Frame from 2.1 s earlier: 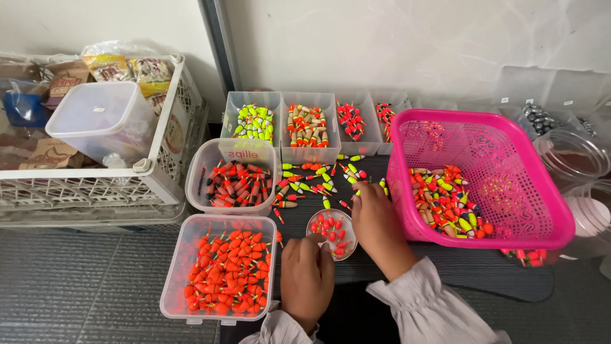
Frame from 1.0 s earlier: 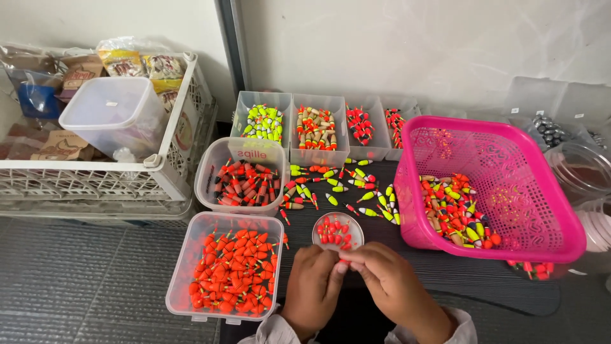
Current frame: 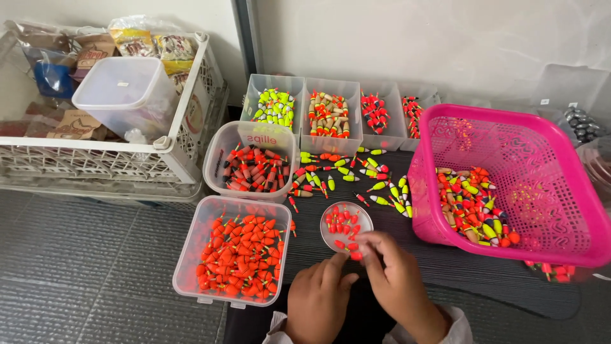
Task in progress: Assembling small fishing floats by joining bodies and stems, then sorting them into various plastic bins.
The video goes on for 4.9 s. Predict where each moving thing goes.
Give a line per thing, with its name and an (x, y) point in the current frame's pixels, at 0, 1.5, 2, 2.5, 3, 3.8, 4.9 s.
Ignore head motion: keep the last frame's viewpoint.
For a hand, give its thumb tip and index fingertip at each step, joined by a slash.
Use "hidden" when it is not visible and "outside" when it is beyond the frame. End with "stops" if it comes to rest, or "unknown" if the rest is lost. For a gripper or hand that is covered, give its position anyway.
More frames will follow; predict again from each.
orange oval float: (356, 255) (352, 278) (336, 283) hidden hidden hidden hidden
red float with white and black end: (362, 199) (362, 199) (360, 218) (357, 239) (355, 264) (471, 136) hidden
left hand: (356, 274)/(345, 255) (345, 271)/(344, 285) (340, 286)/(332, 274) (221, 263)/(196, 253) (347, 263)/(351, 278) (366, 224)/(366, 221) (342, 237)/(332, 216)
right hand: (364, 248)/(359, 238) (364, 279)/(347, 269) (366, 219)/(360, 201) (365, 203)/(365, 203) (376, 282)/(365, 270) (470, 126)/(458, 109) (327, 190)/(334, 191)

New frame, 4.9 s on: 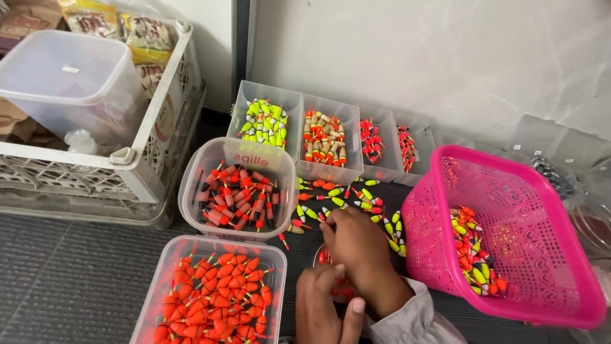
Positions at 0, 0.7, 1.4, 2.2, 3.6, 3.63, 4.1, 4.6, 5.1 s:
red float with white and black end: hidden (359, 243) (361, 296) hidden hidden hidden hidden hidden hidden
yellow float with white tip: (344, 235) (344, 235) (344, 235) (344, 235) (351, 280) (350, 279) (351, 274) (331, 177) hidden
left hand: (358, 300)/(342, 269) (341, 281)/(333, 262) (354, 293)/(358, 295) (343, 281)/(343, 279) (341, 283)/(353, 277) (342, 281)/(352, 275) (341, 274)/(344, 274) (339, 281)/(325, 257) (334, 282)/(327, 261)
right hand: (323, 226)/(330, 226) (369, 259)/(366, 244) (371, 295)/(364, 293) (470, 130)/(468, 114) (359, 280)/(359, 280) (359, 280)/(358, 278) (360, 273)/(351, 268) (346, 179)/(340, 172) (310, 199)/(316, 201)

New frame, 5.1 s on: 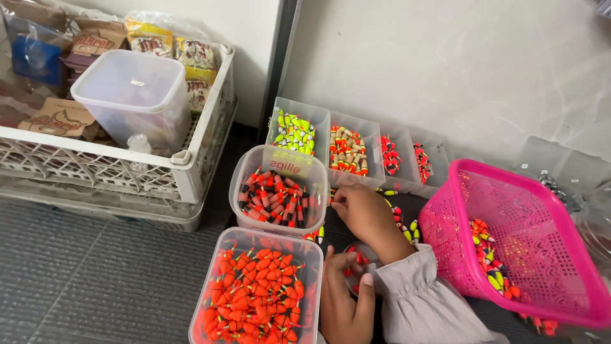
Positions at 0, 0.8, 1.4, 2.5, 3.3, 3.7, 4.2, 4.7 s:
orange oval float: (330, 202) (370, 269) (384, 277) hidden hidden hidden hidden hidden
orange oval float: (354, 193) (354, 193) (354, 193) (354, 193) (331, 279) hidden hidden hidden
yellow float with white tip: (320, 234) (320, 234) (320, 234) (320, 234) (320, 234) (320, 234) (361, 239) (393, 279)
left hand: (364, 274)/(357, 256) (364, 272)/(372, 274) (384, 282)/(381, 277) (364, 275)/(362, 273) outside (410, 341)/outside (380, 284)/(373, 280) (389, 287)/(385, 282)
right hand: (334, 205)/(339, 207) (379, 279)/(379, 274) (392, 274)/(387, 283) (359, 201)/(351, 187) (331, 287)/(332, 275) (341, 227)/(329, 225) (365, 249)/(365, 241) (400, 278)/(382, 269)

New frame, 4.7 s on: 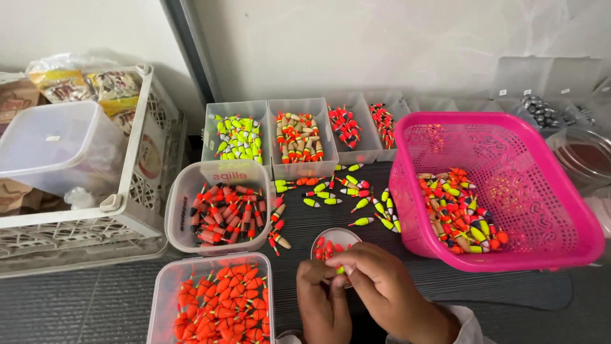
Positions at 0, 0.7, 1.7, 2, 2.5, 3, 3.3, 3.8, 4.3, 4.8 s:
yellow float with white tip: (340, 270) (283, 173) hidden hidden hidden hidden hidden hidden hidden hidden
red float with white and black end: (331, 184) hidden hidden hidden (392, 316) (402, 300) (431, 112) hidden hidden hidden
left hand: (338, 279)/(337, 274) (320, 272)/(305, 253) (320, 270)/(316, 255) (306, 273)/(314, 263) unknown
right hand: (347, 268)/(329, 262) (302, 161)/(285, 160) (308, 194)/(309, 194) (318, 266)/(310, 256) (402, 317)/(397, 303) (430, 312)/(409, 296) (452, 110)/(427, 105) (360, 273)/(349, 250) (349, 186)/(347, 179) (349, 266)/(349, 264)

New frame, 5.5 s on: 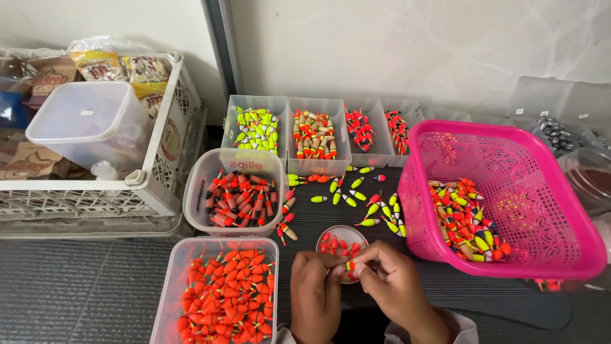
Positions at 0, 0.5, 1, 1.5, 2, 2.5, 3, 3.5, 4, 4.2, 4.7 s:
tan float with red and yellow band: (347, 267) (336, 257) hidden hidden hidden hidden hidden hidden hidden hidden hidden
orange oval float: (313, 179) (313, 179) (313, 179) (313, 179) (327, 203) (340, 264) (345, 262) hidden hidden hidden hidden
tan float with red and yellow band: (289, 232) (289, 232) (289, 232) (289, 232) (289, 232) (289, 232) (289, 232) (289, 232) (312, 218) (330, 224) (334, 258)
left hand: (338, 266)/(341, 264) (331, 263)/(327, 247) (321, 261)/(307, 236) (322, 261)/(311, 238) (316, 265)/(312, 239) (337, 268)/(337, 266) (343, 268)/(342, 259) (344, 290)/(337, 291) (333, 277)/(331, 280) (317, 266)/(309, 246) (331, 265)/(329, 257)
right hand: (358, 266)/(356, 268) (352, 256)/(352, 256) (332, 181)/(325, 175) (328, 194)/(323, 180) (328, 213)/(326, 202) (357, 264)/(334, 250) (355, 255)/(342, 247) (301, 216)/(297, 213) (315, 227)/(302, 201) (328, 226)/(320, 216) (340, 255)/(339, 259)

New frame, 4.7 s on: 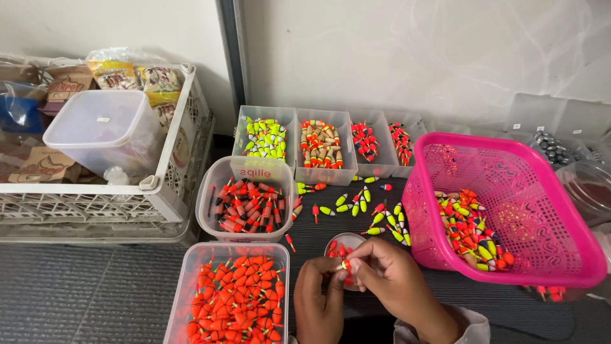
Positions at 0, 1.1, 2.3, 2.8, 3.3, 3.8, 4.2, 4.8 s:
small red float: (316, 210) hidden (363, 272) outside hidden hidden hidden hidden
yellow float with white tip: (374, 230) (374, 230) (374, 230) (374, 230) (374, 230) (357, 256) (340, 281) (347, 272)
left hand: (342, 271)/(340, 263) (342, 281)/(344, 283) (336, 277)/(346, 287) (334, 285)/(336, 265) (336, 280)/(344, 268) (335, 279)/(345, 268) (331, 280)/(343, 284) (344, 276)/(347, 269)
right hand: (352, 262)/(350, 266) (319, 214)/(310, 213) (363, 282)/(352, 278) outside (421, 292)/(411, 274) (375, 227)/(369, 226) (350, 284)/(351, 283) (354, 264)/(345, 261)

